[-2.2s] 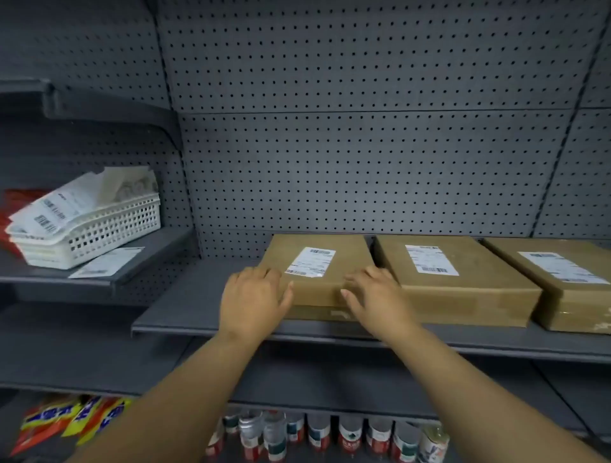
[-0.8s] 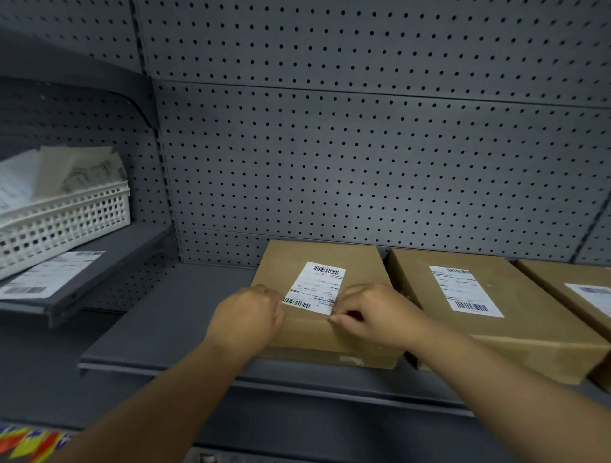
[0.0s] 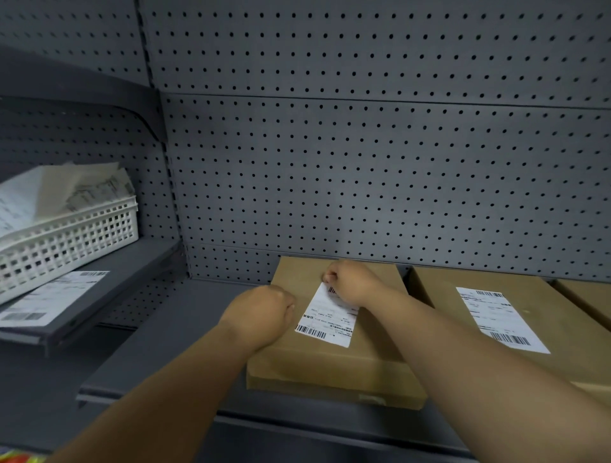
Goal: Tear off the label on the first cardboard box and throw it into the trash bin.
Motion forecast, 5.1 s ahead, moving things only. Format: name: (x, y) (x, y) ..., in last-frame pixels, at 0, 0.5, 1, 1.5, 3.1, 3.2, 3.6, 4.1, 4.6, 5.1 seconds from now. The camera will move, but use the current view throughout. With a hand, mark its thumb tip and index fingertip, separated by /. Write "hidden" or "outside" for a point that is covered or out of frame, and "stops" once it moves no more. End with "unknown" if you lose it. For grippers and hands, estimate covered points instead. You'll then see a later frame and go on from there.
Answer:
white shipping label: (328, 315) (328, 315) (328, 317) (329, 315) hidden (412, 263) (346, 273) (322, 266) (324, 324) (324, 324)
left hand: (286, 298)/(279, 314) (289, 299)/(281, 313) (288, 300)/(281, 312) (286, 298)/(283, 313) (293, 302)/(290, 299) (291, 303)/(290, 301) (334, 270)/(316, 252) (295, 261)/(307, 241) (326, 291)/(288, 274) (279, 288)/(285, 278)
right hand: (334, 279)/(331, 285) (334, 275)/(326, 284) (337, 281)/(331, 290) (347, 276)/(345, 280) unknown

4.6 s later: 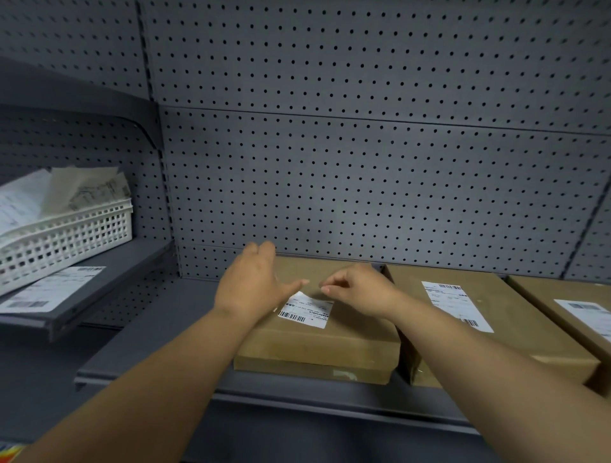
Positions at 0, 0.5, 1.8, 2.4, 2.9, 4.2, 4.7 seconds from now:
white shipping label: (305, 309) (305, 309) (295, 306) (321, 240) (309, 265) hidden hidden
left hand: (305, 280)/(272, 266) (265, 279)/(270, 271) (263, 297)/(264, 305) (275, 286)/(272, 272) (309, 259)/(314, 250) (253, 260)/(249, 263) (256, 249)/(252, 255)
right hand: (320, 289)/(318, 288) (323, 325)/(316, 318) (306, 318)/(308, 316) (333, 234)/(333, 238) (312, 256)/(318, 256) (309, 293)/(310, 295) (308, 297)/(308, 298)

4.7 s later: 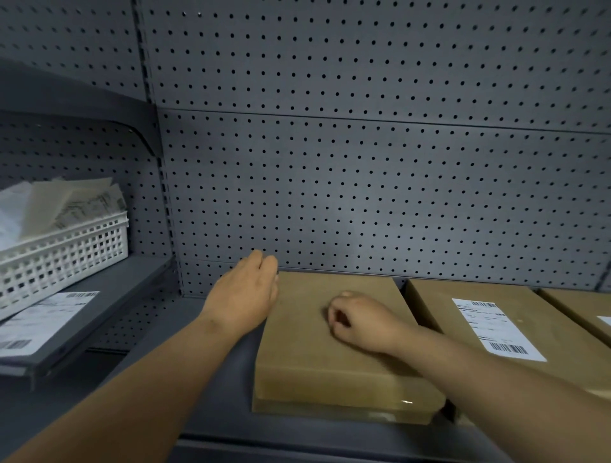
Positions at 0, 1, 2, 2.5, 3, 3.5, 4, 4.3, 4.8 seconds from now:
left hand: (273, 270)/(267, 276) (263, 275)/(257, 277) (263, 288)/(255, 292) (276, 293)/(264, 298) (444, 297)/(423, 299) outside outside outside outside
right hand: (332, 323)/(331, 323) (330, 292)/(333, 299) (347, 310)/(348, 313) (377, 323)/(376, 328) (485, 317)/(479, 320) outside outside outside outside

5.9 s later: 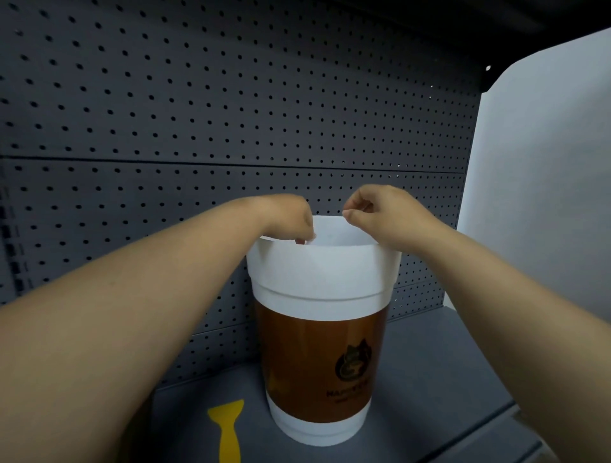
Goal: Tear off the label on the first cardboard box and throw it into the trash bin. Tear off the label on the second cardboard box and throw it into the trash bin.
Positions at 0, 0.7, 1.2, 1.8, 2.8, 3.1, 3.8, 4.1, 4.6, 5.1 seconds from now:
left hand: (311, 235)/(301, 247) (307, 240)/(297, 242) (295, 212)/(288, 222) outside unknown
right hand: (343, 208)/(342, 212) (337, 206)/(337, 212) (331, 202)/(330, 210) outside outside outside outside outside outside outside

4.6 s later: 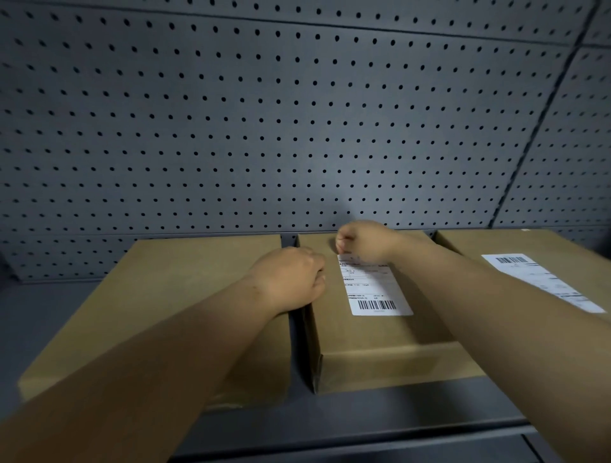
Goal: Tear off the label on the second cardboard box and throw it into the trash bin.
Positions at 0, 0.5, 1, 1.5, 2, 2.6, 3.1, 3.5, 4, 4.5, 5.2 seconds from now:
white shipping label: (373, 287) (373, 287) (375, 287) (376, 289) (398, 210) (388, 219) (332, 216) (331, 228) (321, 224) (318, 228) (308, 225)
left hand: (322, 271)/(313, 273) (322, 268)/(314, 275) (322, 268)/(313, 273) (323, 268)/(314, 270) (319, 269)/(315, 271) (366, 205)/(368, 192) (337, 207)/(314, 220) (318, 210)/(307, 211) (314, 216)/(305, 206) (309, 217)/(302, 217) (305, 222)/(296, 221)
right hand: (341, 239)/(342, 253) (344, 251)/(338, 257) (348, 252)/(337, 245) (340, 261)/(343, 267) (412, 173)/(409, 179) (383, 187)/(369, 198) (360, 256)/(363, 263) (369, 249)/(371, 254) (357, 247)/(361, 252) (349, 245)/(353, 253) (333, 309)/(334, 311)

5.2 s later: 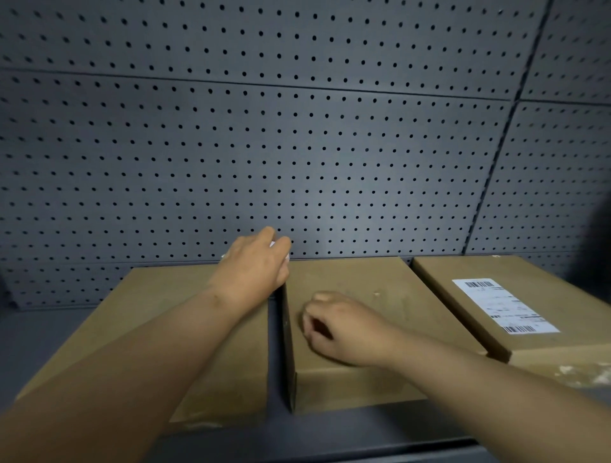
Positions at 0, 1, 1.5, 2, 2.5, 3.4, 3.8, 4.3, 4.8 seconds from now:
white shipping label: (284, 253) (293, 275) (288, 270) (401, 264) (557, 246) outside outside outside hidden
left hand: (284, 251)/(278, 250) (285, 266)/(280, 264) (284, 257)/(279, 254) (401, 247)/(387, 242) (556, 239)/(534, 238) outside outside outside outside
right hand: (309, 331)/(310, 332) (364, 311)/(365, 313) (322, 326)/(321, 327) (484, 267)/(483, 272) (610, 237)/outside outside outside outside outside

